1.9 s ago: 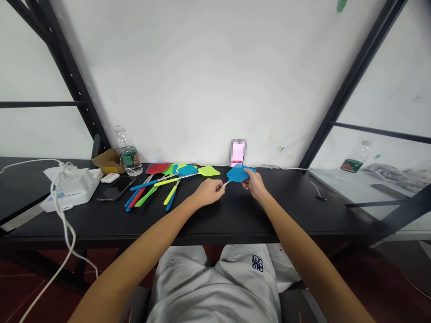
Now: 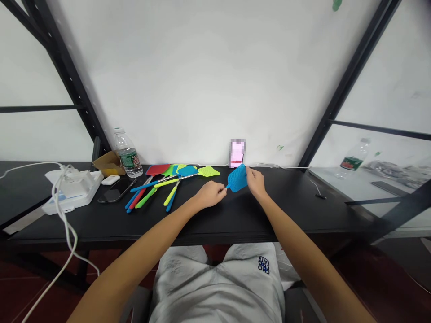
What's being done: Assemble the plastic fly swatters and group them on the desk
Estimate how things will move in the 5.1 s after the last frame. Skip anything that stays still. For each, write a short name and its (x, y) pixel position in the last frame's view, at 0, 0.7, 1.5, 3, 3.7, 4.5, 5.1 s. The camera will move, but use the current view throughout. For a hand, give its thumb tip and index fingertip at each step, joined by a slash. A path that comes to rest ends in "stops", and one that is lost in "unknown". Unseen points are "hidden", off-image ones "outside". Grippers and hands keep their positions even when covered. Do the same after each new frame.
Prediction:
right hand: (247, 166)/(249, 178) (247, 167)/(244, 174) (245, 174)/(243, 171) (249, 178)/(247, 174) (248, 184)/(245, 181) (243, 178)/(242, 178) (226, 183)/(231, 192)

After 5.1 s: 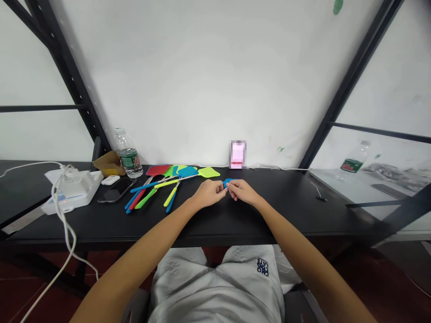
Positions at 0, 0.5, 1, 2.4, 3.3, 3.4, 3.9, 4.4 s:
blue fly swatter head: (228, 182) (228, 182) (228, 182) (228, 182) (235, 186) (233, 184) (231, 185) (237, 197)
telescopic metal swatter rod: (226, 188) (234, 181) (238, 177) (232, 180) (219, 174) (220, 175) (220, 177) (221, 180)
blue swatter handle grip: hidden hidden (204, 196) (215, 187) hidden hidden hidden hidden
left hand: (227, 190)/(220, 195) (226, 186)/(220, 191) (215, 193)/(205, 192) (218, 186)/(217, 189) (214, 182)/(211, 185) (214, 183)/(211, 185) (214, 184)/(212, 187) (215, 186)/(212, 190)
right hand: (226, 185)/(231, 194) (243, 172)/(245, 179) (258, 169)/(257, 176) (244, 169)/(248, 179) (235, 181)/(239, 178) (230, 190)/(235, 179) (227, 190)/(234, 182) (229, 196)/(239, 188)

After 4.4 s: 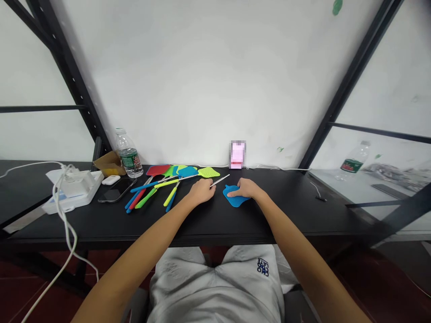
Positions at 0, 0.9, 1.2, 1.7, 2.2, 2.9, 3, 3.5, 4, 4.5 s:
blue fly swatter head: (235, 196) (235, 195) (233, 186) (239, 172) (245, 170) (246, 173) (247, 175) (244, 176) (242, 178) (240, 179)
left hand: (215, 186)/(212, 190) (226, 192)/(215, 195) (224, 185)/(216, 190) (218, 181)/(214, 187) (216, 183)/(213, 187) (218, 185)/(217, 189) stops
right hand: (229, 196)/(238, 188) (230, 183)/(233, 180) (233, 177)/(237, 173) (247, 169)/(245, 176) (255, 166)/(252, 177) (256, 167)/(253, 176) (257, 167)/(255, 175) (249, 169)/(250, 178) (244, 173)/(245, 180) (242, 176)/(246, 183)

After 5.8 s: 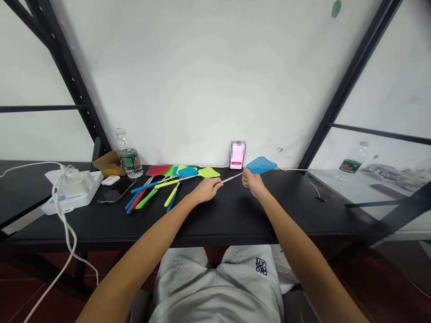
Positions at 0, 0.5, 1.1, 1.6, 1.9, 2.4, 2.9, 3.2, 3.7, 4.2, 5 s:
blue fly swatter head: (261, 165) (262, 167) (263, 168) (252, 170) (251, 170) (240, 179) (229, 179) (228, 179) (232, 179) (245, 176) (256, 174)
telescopic metal swatter rod: (232, 178) (233, 177) (234, 178) (228, 180) (226, 181) (224, 190) (230, 196) (231, 197) (246, 194) hidden hidden
blue swatter handle grip: hidden hidden hidden hidden hidden (205, 205) (230, 218) (235, 217) (259, 210) (271, 212) hidden
left hand: (223, 184)/(220, 190) (220, 184)/(217, 190) (218, 185)/(215, 191) (220, 186)/(218, 192) (222, 185)/(220, 190) (224, 192)/(216, 198) (231, 200)/(225, 206) (230, 200)/(227, 204) (230, 200)/(228, 202) (229, 200)/(227, 201) (216, 189)/(214, 189)
right hand: (242, 167)/(249, 177) (247, 167)/(253, 176) (252, 168)/(257, 175) (238, 170)/(243, 182) (227, 179)/(231, 191) (227, 184)/(230, 191) (228, 187)/(229, 193) (230, 192)/(230, 191) (242, 187)/(239, 188) (253, 185)/(252, 184) (263, 181)/(265, 182)

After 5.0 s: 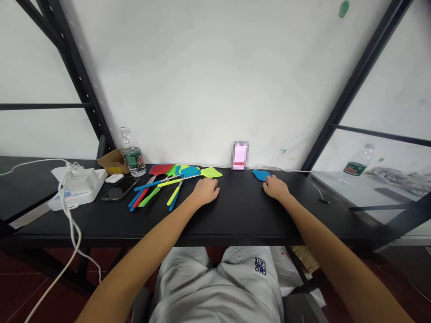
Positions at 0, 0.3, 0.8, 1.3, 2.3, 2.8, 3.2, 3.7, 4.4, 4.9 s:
yellow-green fly swatter: (211, 172) (211, 172) (211, 172) (211, 172) (234, 170) (240, 173) (240, 173) (239, 176) (232, 180) (233, 179)
left hand: (219, 189)/(216, 189) (197, 176)/(195, 172) (187, 179)/(185, 175) (185, 178)/(183, 174) (203, 174)/(203, 173) (217, 181)/(214, 180) (221, 181)/(214, 183) (221, 183)/(216, 183) (223, 186)/(222, 188) (224, 186)/(224, 192)
right hand: (265, 182)/(267, 182) (265, 181)/(268, 182) (267, 179)/(269, 181) (271, 176)/(272, 178) (248, 177)/(248, 166) (241, 181)/(242, 166) (240, 184)/(239, 168) (248, 181)/(237, 172) (244, 184)/(231, 177) (242, 182)/(231, 174)

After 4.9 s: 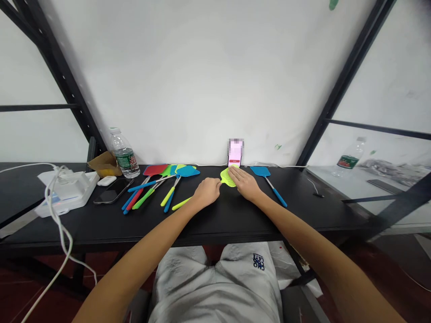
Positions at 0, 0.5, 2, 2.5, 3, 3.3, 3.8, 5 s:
yellow-green fly swatter: (228, 177) (229, 172) (234, 178) (237, 181) (236, 184) (236, 185) (233, 180) (232, 179)
right hand: (237, 180)/(226, 172) (240, 177)/(230, 164) (236, 182)/(232, 175) (237, 183)/(234, 167) (238, 180)/(233, 167) (240, 178)/(235, 166) (244, 177)/(242, 170) (237, 181)/(241, 179)

